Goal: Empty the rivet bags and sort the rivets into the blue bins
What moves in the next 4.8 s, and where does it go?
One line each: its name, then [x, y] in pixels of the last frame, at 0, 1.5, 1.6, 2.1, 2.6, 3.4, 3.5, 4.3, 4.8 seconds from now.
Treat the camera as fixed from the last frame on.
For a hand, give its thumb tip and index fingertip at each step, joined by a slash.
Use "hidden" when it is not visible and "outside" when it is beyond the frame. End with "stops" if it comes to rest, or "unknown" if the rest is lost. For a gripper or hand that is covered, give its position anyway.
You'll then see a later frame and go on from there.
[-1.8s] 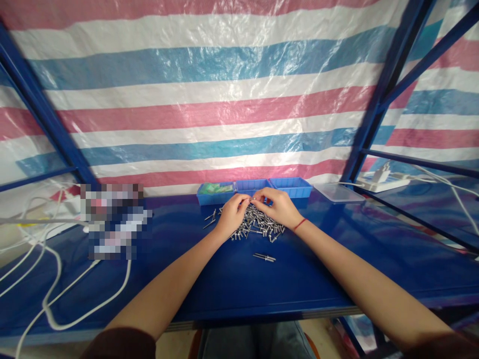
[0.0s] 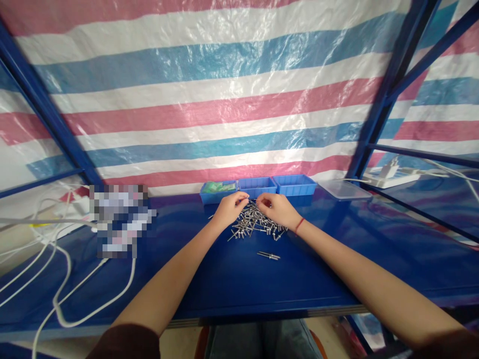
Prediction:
silver rivet: [251, 199] [250, 195] [249, 189] hidden hidden hidden hidden hidden hidden
silver rivet: hidden hidden hidden hidden hidden [247, 201] [251, 199] [251, 198] [254, 187]
left hand: [247, 201]/[250, 200] [249, 197]/[251, 194] [243, 196]/[244, 188] [226, 205]/[231, 206] [233, 210]/[234, 212] [248, 197]/[247, 199] [251, 195]/[251, 200] [257, 202]/[255, 200] [245, 199]/[246, 195]
right hand: [258, 203]/[257, 207] [254, 197]/[252, 196] [256, 189]/[253, 189] [261, 187]/[255, 184] [258, 202]/[252, 203] [249, 204]/[248, 204] [249, 201]/[249, 203] [253, 199]/[251, 199] [259, 190]/[257, 194]

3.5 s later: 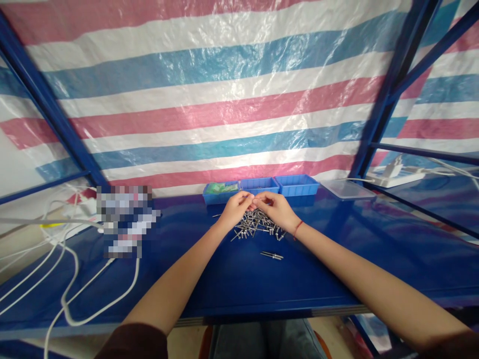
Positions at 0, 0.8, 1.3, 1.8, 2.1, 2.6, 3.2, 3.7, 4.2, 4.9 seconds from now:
silver rivet: [254, 199] [254, 198] [257, 187] hidden hidden hidden hidden hidden hidden hidden
left hand: [254, 196]/[254, 200] [260, 202]/[258, 200] [248, 199]/[249, 195] [236, 207]/[239, 207] [229, 207]/[237, 205] [234, 208]/[237, 209] [237, 209]/[236, 211] [239, 203]/[240, 207] [254, 200]/[255, 200] [258, 203]/[255, 200]
right hand: [252, 201]/[252, 203] [256, 199]/[254, 199] [262, 190]/[260, 194] [258, 182]/[259, 183] [265, 187]/[264, 189] [266, 198]/[264, 200] [263, 202]/[261, 206] [259, 204]/[258, 208] [253, 200]/[256, 197] [253, 202]/[253, 200]

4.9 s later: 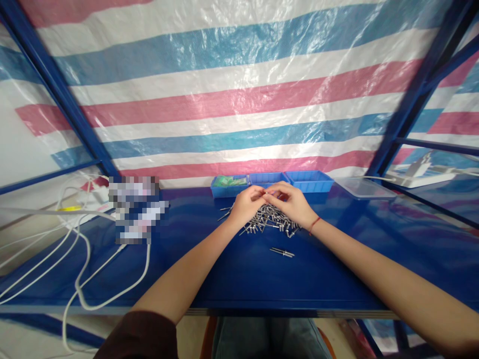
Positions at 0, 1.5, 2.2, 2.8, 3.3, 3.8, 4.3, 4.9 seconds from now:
silver rivet: [265, 191] [259, 184] hidden hidden hidden hidden hidden hidden
left hand: [268, 197]/[266, 194] [251, 205]/[253, 205] [252, 202]/[249, 203] [249, 202]/[251, 206] [257, 192]/[260, 192] [265, 193]/[264, 191] [264, 193]/[263, 192] [263, 192]/[262, 186]
right hand: [265, 196]/[264, 194] [265, 186]/[266, 188] [268, 199]/[265, 202] [267, 201]/[264, 205] [265, 193]/[262, 197] [267, 188]/[264, 191] [266, 190]/[260, 191] [269, 188]/[266, 196]

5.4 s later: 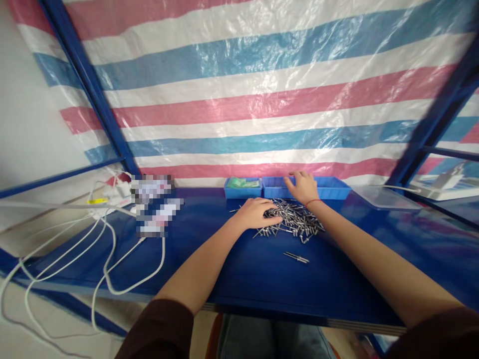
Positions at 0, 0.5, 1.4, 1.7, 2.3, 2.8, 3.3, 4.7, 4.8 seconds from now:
left hand: [281, 219]/[278, 209] [277, 213]/[279, 212] [279, 202]/[280, 202] [281, 202]/[281, 203] [280, 200]/[281, 199] [274, 197]/[279, 199] [261, 193]/[266, 190] [252, 196]/[253, 199] [261, 194]/[263, 197]
right hand: [286, 178]/[288, 176] [283, 208]/[279, 209] [281, 203]/[278, 206] [279, 203]/[279, 212] [285, 197]/[284, 198] [284, 202]/[281, 202] [286, 180]/[289, 183] [281, 200]/[279, 204] [277, 198]/[276, 201]

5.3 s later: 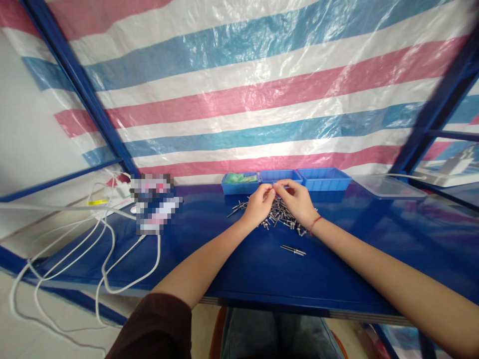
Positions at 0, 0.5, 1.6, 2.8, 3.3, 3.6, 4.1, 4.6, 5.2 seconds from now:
left hand: [274, 191]/[276, 191] [277, 191]/[279, 191] [267, 188]/[266, 185] [253, 198]/[254, 203] [257, 201]/[258, 202] [258, 202]/[258, 203] [260, 201]/[261, 202] [265, 188]/[269, 188] [274, 188]/[277, 189]
right hand: [274, 184]/[274, 188] [273, 186]/[272, 187] [281, 184]/[279, 188] [279, 191]/[276, 194] [278, 192]/[276, 195] [277, 192]/[275, 196] [275, 193]/[274, 197] [271, 191]/[270, 195] [272, 184]/[271, 186]

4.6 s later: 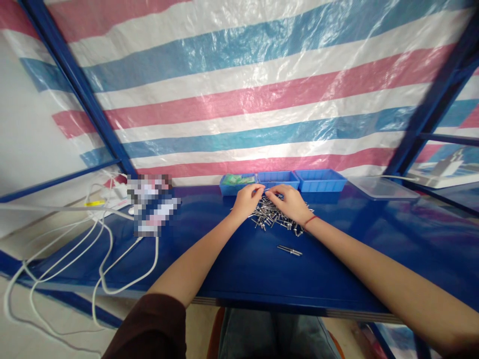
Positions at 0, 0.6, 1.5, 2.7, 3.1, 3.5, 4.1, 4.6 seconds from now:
left hand: [262, 190]/[266, 189] [271, 189]/[274, 190] [268, 186]/[267, 187] [257, 202]/[257, 204] [258, 197]/[257, 199] [268, 195]/[269, 197] [272, 191]/[272, 192] [270, 191]/[272, 189]
right hand: [268, 192]/[268, 196] [269, 185]/[268, 187] [270, 188]/[269, 195] [273, 192]/[271, 190] [270, 197]/[266, 192] [272, 196]/[267, 199] [269, 192]/[267, 195] [273, 190]/[273, 186]

